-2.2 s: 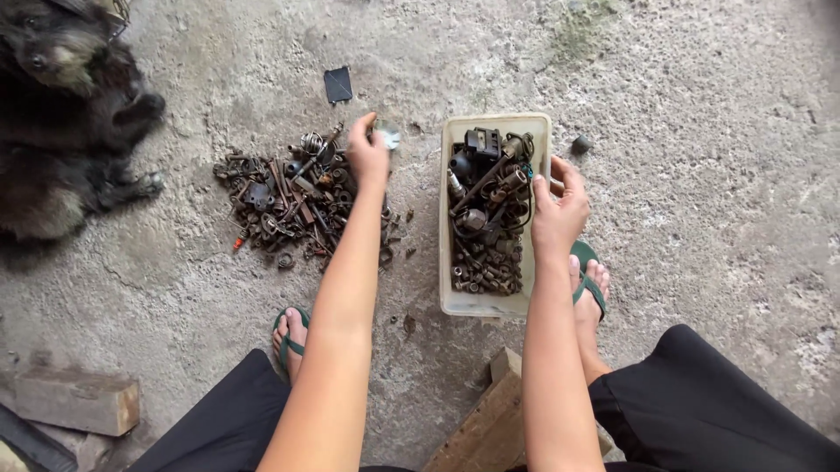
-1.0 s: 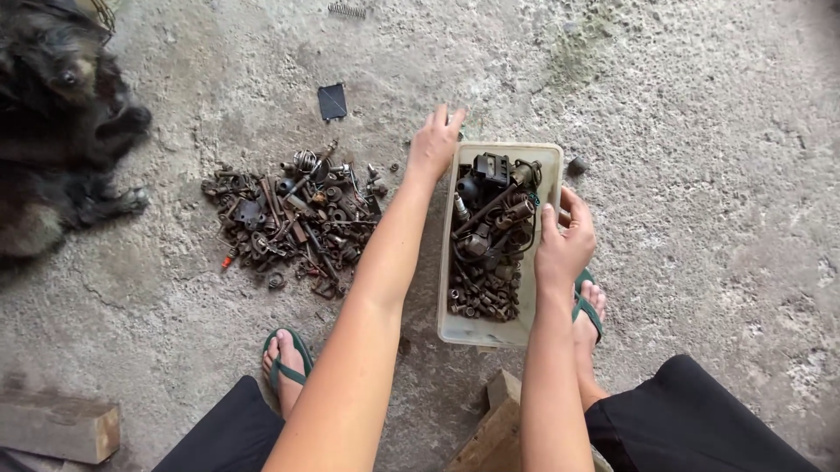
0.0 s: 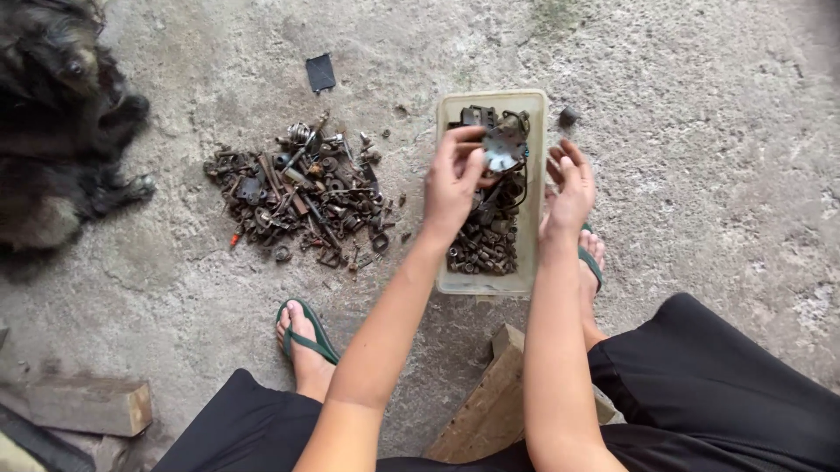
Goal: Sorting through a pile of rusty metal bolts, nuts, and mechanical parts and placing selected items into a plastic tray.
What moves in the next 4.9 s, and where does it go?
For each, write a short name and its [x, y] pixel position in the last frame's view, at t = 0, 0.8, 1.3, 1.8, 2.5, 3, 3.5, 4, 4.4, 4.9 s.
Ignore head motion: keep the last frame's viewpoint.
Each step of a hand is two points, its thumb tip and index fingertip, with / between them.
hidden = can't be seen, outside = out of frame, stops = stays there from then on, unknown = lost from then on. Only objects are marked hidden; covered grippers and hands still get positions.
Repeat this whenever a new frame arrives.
small pale cylindrical tube: hidden hidden hidden hidden [322, 221] [323, 242] [335, 238] [427, 188] [508, 144] hidden
black cylindrical metal housing: [249, 189] [249, 189] [280, 199] [282, 208] [285, 222] stops
left hand: [479, 149]/[479, 130] [321, 237]/[290, 212] [318, 225]/[321, 224] [301, 171]/[310, 170] [311, 230]/[310, 221] [316, 261]/[327, 255] [331, 256]/[336, 253] [353, 259]/[359, 255] [348, 267]/[359, 263] [326, 247]/[327, 240]
right hand: [568, 160]/[566, 141] [384, 248]/[376, 223] [376, 228]/[369, 195] [389, 235]/[377, 201] [361, 233]/[361, 204] [326, 244]/[325, 220] [339, 235]/[347, 222] [419, 186]/[424, 177] [511, 156]/[526, 142] [389, 210]/[375, 202]

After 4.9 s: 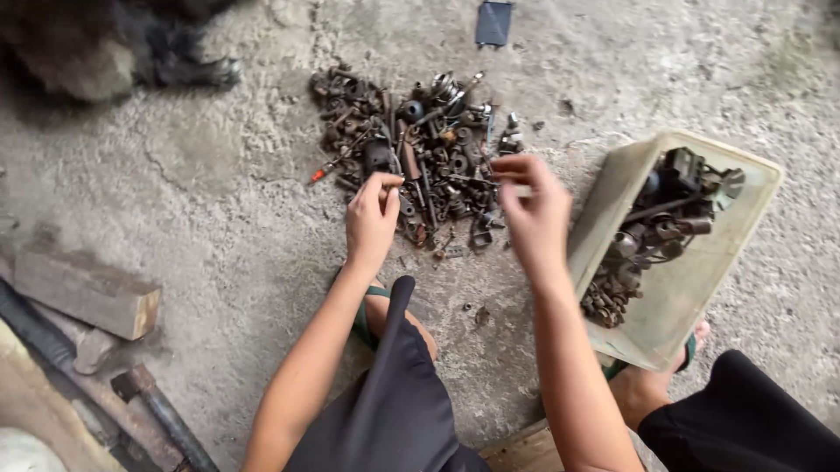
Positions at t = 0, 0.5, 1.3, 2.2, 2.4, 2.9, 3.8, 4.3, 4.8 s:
black cylindrical metal housing: [377, 156] [377, 156] [377, 156] [377, 156] [384, 150] [444, 211] hidden hidden hidden
flat oval metal link plate: hidden [405, 194] [397, 201] [453, 226] [458, 229] hidden hidden hidden hidden
handful of small rusty nuts: hidden hidden hidden hidden hidden hidden hidden [444, 256] [436, 232]
left hand: [394, 190]/[394, 182] [406, 200]/[398, 182] [371, 187]/[375, 183] [397, 179]/[387, 169] [401, 160]/[389, 136] [425, 204]/[430, 194] [400, 221]/[398, 211] [384, 251]/[372, 240] [383, 218]/[373, 206]
right hand: [507, 178]/[496, 165] [473, 196]/[480, 194] [475, 177]/[436, 192] [474, 187]/[449, 180] [470, 196]/[451, 183] [483, 191]/[446, 187] [678, 213]/[695, 183] [435, 264]/[441, 248] [437, 229]/[436, 224]

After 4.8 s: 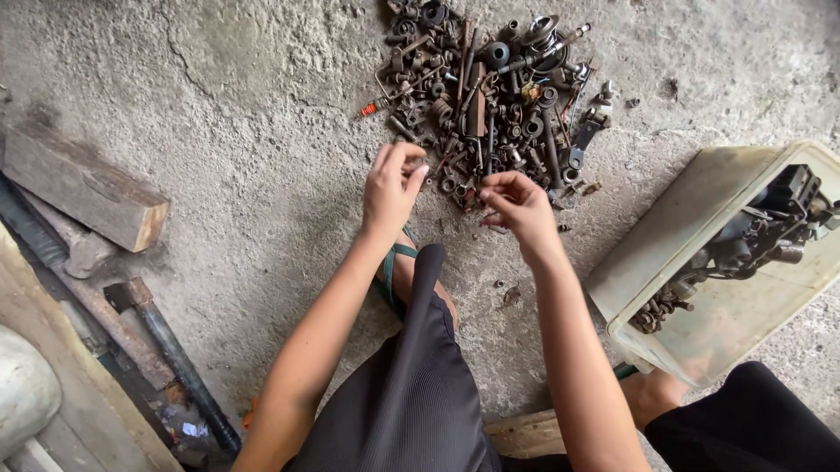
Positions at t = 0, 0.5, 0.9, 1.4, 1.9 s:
handful of small rusty nuts: [487, 197] [508, 204] [532, 204] [531, 203] [535, 211]
left hand: [430, 169]/[422, 152] [453, 182]/[439, 175] [456, 201]/[456, 196] [470, 214]/[458, 204] [484, 189]/[468, 191]
right hand: [490, 193]/[488, 187] [493, 195]/[492, 191] [541, 178]/[531, 189] [551, 180]/[534, 175] [548, 180]/[531, 183]

